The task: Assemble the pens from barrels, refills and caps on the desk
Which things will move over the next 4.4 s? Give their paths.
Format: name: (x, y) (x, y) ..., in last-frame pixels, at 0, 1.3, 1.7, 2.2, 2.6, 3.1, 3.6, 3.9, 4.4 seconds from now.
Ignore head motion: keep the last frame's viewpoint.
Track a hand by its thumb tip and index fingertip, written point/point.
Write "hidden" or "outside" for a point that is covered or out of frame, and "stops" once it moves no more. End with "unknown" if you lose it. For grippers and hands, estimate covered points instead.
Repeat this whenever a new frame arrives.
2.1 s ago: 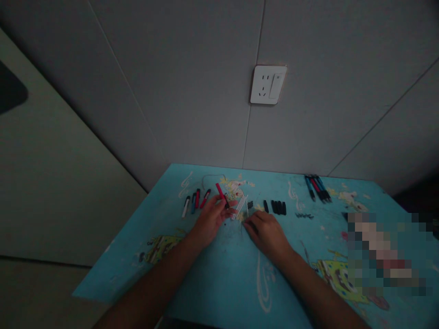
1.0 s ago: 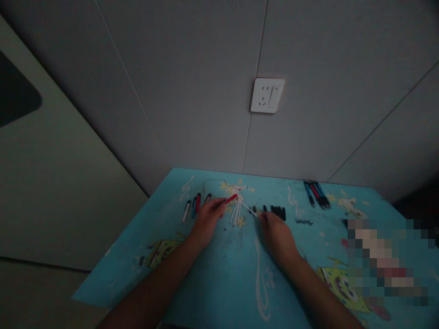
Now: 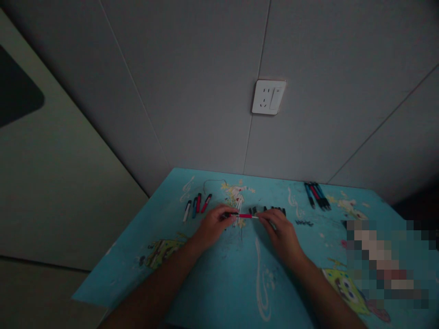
red pen barrel: (240, 216) (233, 214) (234, 215) (241, 229) (233, 216) (223, 213) (225, 213) (227, 213) hidden
white pen refill: (255, 217) hidden hidden hidden (241, 206) (230, 205) (231, 208) (232, 209) (239, 218)
left hand: (235, 218)/(238, 211) (231, 211)/(226, 201) (231, 211)/(226, 198) (242, 235)/(247, 228) (236, 223)/(242, 210) (230, 212)/(231, 211) (230, 212)/(231, 218) (232, 215)/(232, 218) (237, 222)/(237, 231)
right hand: (263, 219)/(257, 217) (245, 227)/(242, 218) (247, 226)/(245, 218) (255, 224)/(255, 209) (258, 217)/(256, 210) (252, 214)/(254, 215) (253, 215)/(255, 216) (253, 214)/(254, 216) (255, 221)/(249, 217)

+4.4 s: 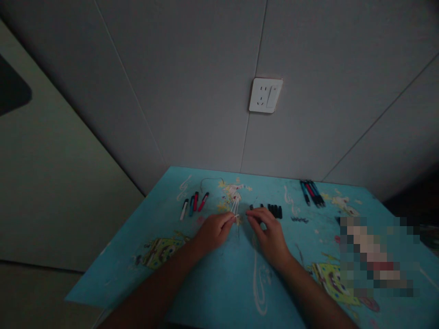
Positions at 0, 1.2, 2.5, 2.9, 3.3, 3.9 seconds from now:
black pen grip section: (262, 207) hidden (246, 218) (245, 220) (241, 225) (244, 231)
left hand: (235, 220)/(234, 228) (237, 226)/(235, 228) (236, 225)/(237, 225) (236, 226)/(237, 226) (238, 231)/(240, 222) (238, 235)/(241, 230)
right hand: (252, 218)/(247, 214) (259, 215)/(257, 209) (255, 221)/(251, 215) (254, 222)/(250, 216) (248, 227)/(246, 223) (249, 229)/(250, 237)

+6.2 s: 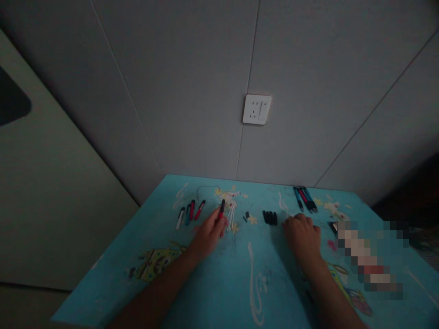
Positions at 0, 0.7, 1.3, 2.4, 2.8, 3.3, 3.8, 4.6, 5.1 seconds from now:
red pen barrel: (220, 217) (221, 216) (218, 213) (221, 219) (233, 221) (229, 218) (229, 218) (230, 218) (287, 189)
black pen grip section: (223, 206) (227, 207) (235, 217) (241, 224) (249, 223) (246, 223) (244, 225) (243, 226) (296, 200)
left hand: (225, 219)/(229, 209) (222, 216)/(226, 212) (205, 206)/(228, 213) (208, 209)/(232, 219) (220, 213)/(227, 217) (220, 213)/(224, 213) (218, 212)/(221, 212) stops
right hand: (288, 223)/(290, 226) (291, 225)/(291, 227) (292, 223)/(291, 225) (251, 227)/(251, 225) (258, 221)/(254, 219) (254, 222)/(252, 231) (250, 228)/(250, 238) (250, 227)/(252, 242) (298, 206)/(297, 215)

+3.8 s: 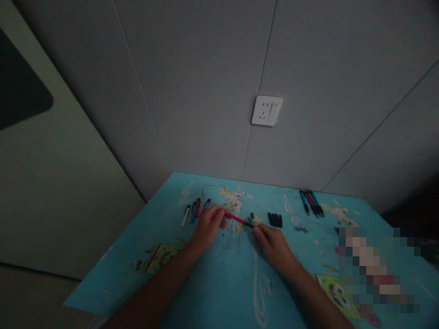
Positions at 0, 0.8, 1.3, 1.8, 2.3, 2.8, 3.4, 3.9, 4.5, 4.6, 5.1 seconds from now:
red pen barrel: (235, 218) (233, 217) (293, 192) (303, 199) (297, 198) stops
red pen barrel: (206, 207) (206, 207) (206, 207) (206, 204) (215, 207) (245, 233) (244, 236) (246, 240) (243, 240) stops
black pen grip section: (249, 226) (247, 226) (302, 203) (301, 205) stops
left hand: (223, 211)/(226, 212) (222, 211)/(224, 210) (222, 212)/(225, 211) (209, 207)/(208, 209) (214, 211)/(215, 210) (245, 240)/(250, 235) (244, 241)/(249, 234) (243, 244)/(248, 236) (240, 244)/(245, 237) (241, 247)/(247, 239) (241, 248)/(247, 239)
right hand: (255, 229)/(254, 239) (256, 228)/(257, 243) (304, 210)/(303, 218) (307, 211)/(314, 218) (282, 216)/(285, 225) (250, 237)/(247, 231) (246, 233)/(239, 236) (245, 235)/(239, 241) (241, 243)/(238, 236) (242, 243)/(238, 235) (240, 245)/(237, 241)

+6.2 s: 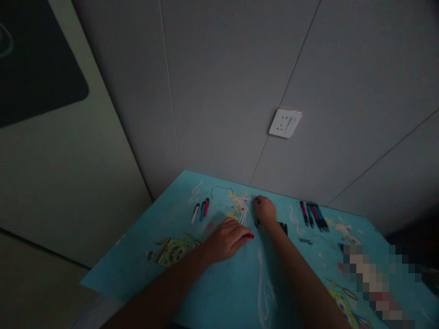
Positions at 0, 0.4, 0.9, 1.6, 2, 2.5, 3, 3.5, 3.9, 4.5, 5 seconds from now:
red pen barrel: (248, 236) (247, 228) (248, 233) (235, 216) (234, 218) (241, 226) (235, 215) (234, 214) (234, 217) (240, 228) (243, 236)
white pen refill: hidden hidden hidden hidden hidden (239, 218) (243, 222) (238, 226) (246, 223) (251, 229) (251, 235)
left hand: (249, 241)/(251, 237) (247, 232)/(250, 230) (248, 236)/(251, 234) (236, 218)/(238, 217) (234, 220)/(237, 218) (241, 229)/(245, 227) (238, 218)/(239, 216) (235, 217)/(238, 214) (235, 220)/(240, 216) (239, 232)/(245, 227) (241, 238)/(249, 233)
right hand: (254, 200)/(255, 200) (265, 222)/(260, 219) (259, 238)/(255, 228) (250, 235)/(247, 231) (243, 230)/(240, 228) (250, 229)/(247, 228) (251, 228)/(248, 222) (248, 228)/(248, 227) (259, 228)/(258, 230) (259, 233)/(256, 233) (259, 237)/(254, 233)

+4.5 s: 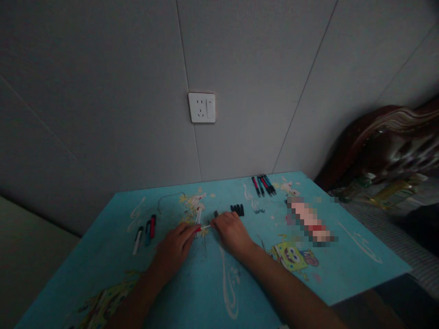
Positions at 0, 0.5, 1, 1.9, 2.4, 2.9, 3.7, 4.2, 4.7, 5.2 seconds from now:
black pen grip section: hidden hidden hidden hidden hidden (231, 212) (231, 212) (235, 211) (234, 210) (211, 222)
left hand: (195, 236)/(202, 227) (197, 241)/(205, 232) (196, 241)/(205, 234) (192, 231)/(197, 227) (195, 233)/(194, 238) (196, 234)/(195, 239) (199, 237)/(197, 240) (199, 238)/(199, 239) (197, 236)/(198, 237) (195, 234)/(197, 234)
right hand: (214, 227)/(212, 228) (213, 231)/(207, 230) (210, 234)/(206, 230) (215, 218)/(216, 215) (219, 219)/(218, 220) (214, 225)/(209, 225) (212, 230)/(207, 223) (232, 212)/(235, 211) (238, 210)/(240, 210) (220, 222)/(217, 221)

